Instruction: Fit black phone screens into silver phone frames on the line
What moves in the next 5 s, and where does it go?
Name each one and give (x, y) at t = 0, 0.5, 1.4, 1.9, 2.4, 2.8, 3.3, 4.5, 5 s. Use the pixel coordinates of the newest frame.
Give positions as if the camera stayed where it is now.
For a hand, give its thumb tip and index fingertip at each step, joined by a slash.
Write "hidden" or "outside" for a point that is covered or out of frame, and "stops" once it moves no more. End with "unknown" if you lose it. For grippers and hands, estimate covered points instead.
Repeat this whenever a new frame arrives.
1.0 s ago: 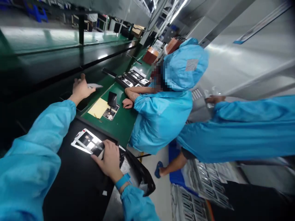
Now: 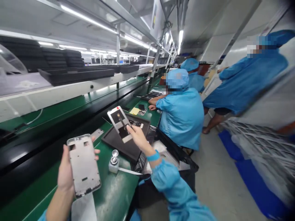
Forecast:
silver phone frame: (84, 165) (86, 174) (42, 166) (65, 176) (42, 189) (54, 177) (49, 179) (72, 187) (81, 188)
black phone screen: (121, 124) (84, 146) (35, 142) (82, 147) (109, 158) (86, 163) (82, 172) (74, 186) (82, 189)
clear film with red tab: (118, 109) (88, 137) hidden hidden hidden hidden hidden hidden hidden
left hand: (68, 140)/(92, 139) (82, 168)/(94, 147) (37, 158)/(45, 140) (54, 151)/(77, 147) (24, 165)/(66, 163) (27, 166)/(55, 141) (32, 173)/(53, 149) (57, 159)/(82, 155) (67, 162)/(82, 160)
right hand: (122, 127)/(122, 128) (90, 147)/(90, 139) (78, 189)/(80, 188) (86, 159)/(87, 160) (110, 182)/(104, 162) (93, 204)/(87, 170) (84, 203)/(82, 168) (87, 163)/(85, 157) (82, 168)/(90, 175)

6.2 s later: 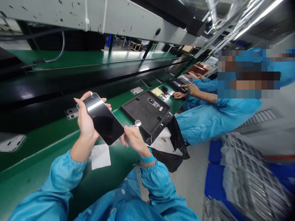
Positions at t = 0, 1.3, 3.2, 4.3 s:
silver phone frame: (104, 119) (121, 90) hidden hidden
black phone screen: (104, 119) (125, 89) (134, 86) (134, 86)
silver phone frame: (136, 91) (136, 91) (92, 115) (121, 115)
black phone screen: (155, 104) (154, 101) hidden (129, 107)
left hand: (74, 95)/(91, 93) (122, 78)/(117, 77) (80, 93)/(96, 92) (122, 124)/(126, 106)
right hand: (122, 128)/(121, 146) (155, 105)/(156, 103) unknown

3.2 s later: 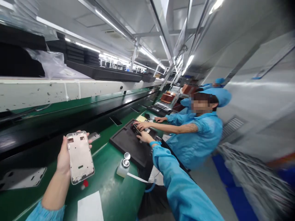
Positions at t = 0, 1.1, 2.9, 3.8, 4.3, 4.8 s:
silver phone frame: (80, 157) (112, 150) (96, 173) (96, 157) (102, 167) (102, 171)
black phone screen: hidden (116, 142) (138, 170) (113, 165) (100, 161) (97, 176)
left hand: (68, 137)/(84, 133) (107, 165)/(110, 144) (59, 155)/(88, 140) (75, 154)/(80, 139) (92, 160)/(91, 148) (84, 150)/(103, 147)

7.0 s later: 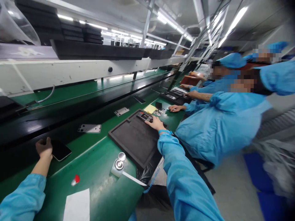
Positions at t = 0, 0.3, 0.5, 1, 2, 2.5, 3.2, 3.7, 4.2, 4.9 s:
black phone screen: (60, 150) (72, 142) (79, 138) stops
silver phone frame: (121, 112) (121, 112) (121, 112) (120, 109) (97, 129) (76, 146) (96, 175) (114, 168) (58, 174) outside
black phone screen: hidden hidden hidden hidden (125, 136) (129, 133) (63, 162) (71, 167) (2, 162) outside
stack of phone screens: (146, 117) (145, 118) (147, 118) (147, 120) (124, 137) (124, 138) (129, 142) stops
clear film with red tab: hidden hidden hidden hidden hidden hidden (52, 162) (62, 180) (67, 188) outside
left hand: (53, 130)/(59, 126) (93, 116)/(85, 112) (123, 114)/(115, 108) (122, 109)/(117, 104) unknown
right hand: (144, 122)/(150, 117) (144, 124)/(149, 121) (145, 126)/(151, 123) (145, 126)/(149, 122) (125, 144)/(130, 139) (128, 131)/(133, 134) (77, 162)/(78, 152) (83, 159)/(85, 158) (71, 178)/(78, 181) outside

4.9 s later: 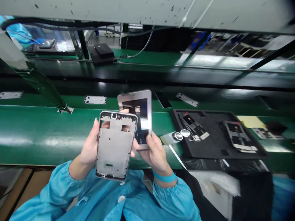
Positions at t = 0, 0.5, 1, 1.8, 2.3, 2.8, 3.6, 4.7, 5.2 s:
silver phone frame: (116, 145) (103, 125) (110, 103) (124, 100) (131, 110) (134, 112) (154, 108) (176, 85) hidden
black phone screen: (137, 117) (161, 133) (136, 119) (140, 115) (132, 111) (128, 117) (141, 110) (166, 86) (179, 92)
stack of phone screens: (239, 136) (239, 136) (239, 136) (239, 136) (239, 136) (239, 136) (239, 136) (239, 136) (247, 123)
left hand: (99, 113)/(131, 112) (88, 92)/(116, 89) (94, 82)/(104, 75) (119, 87)/(120, 80) (133, 106)/(133, 90) (129, 87)/(136, 91) (146, 73)/(154, 76) (181, 62)/(191, 72) (219, 84)/(215, 81)
right hand: (146, 134)/(130, 132) (156, 155)/(147, 131) (133, 132)/(131, 112) (137, 129)/(140, 106) (129, 125)/(135, 104) (140, 118)/(145, 100) (166, 126)/(152, 142) (204, 122)/(196, 123) (229, 126)/(251, 124)

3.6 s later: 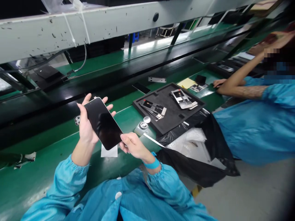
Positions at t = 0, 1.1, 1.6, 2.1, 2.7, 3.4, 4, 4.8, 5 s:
silver phone frame: (104, 123) (122, 88) hidden hidden hidden hidden hidden hidden hidden
black phone screen: (104, 123) (118, 90) (131, 90) (131, 90) (131, 90) (131, 90) (131, 90) (131, 90) hidden
silver phone frame: (157, 80) (157, 80) (157, 80) (157, 80) (143, 69) (83, 114) (89, 112) (112, 124) (122, 131)
black phone screen: hidden hidden hidden hidden hidden (161, 101) (149, 106) (154, 99) (116, 111)
stack of phone screens: (183, 99) (183, 99) (183, 92) (184, 94) (185, 95) (167, 104) (158, 104) stops
left hand: (79, 98)/(91, 95) (114, 70)/(126, 75) (150, 74)/(147, 73) (168, 79)/(162, 68) (147, 69)/(139, 53) (74, 97)/(78, 97) (62, 99)/(76, 97) (78, 108)/(101, 111) (82, 122)/(116, 110)
right hand: (119, 136)/(122, 152) (155, 108)/(152, 110) (175, 98)/(186, 91) (179, 106)/(188, 101) (180, 106)/(188, 101) (163, 110)/(166, 103) (150, 113)/(156, 108) (152, 95)/(155, 108) (119, 123)/(123, 125)

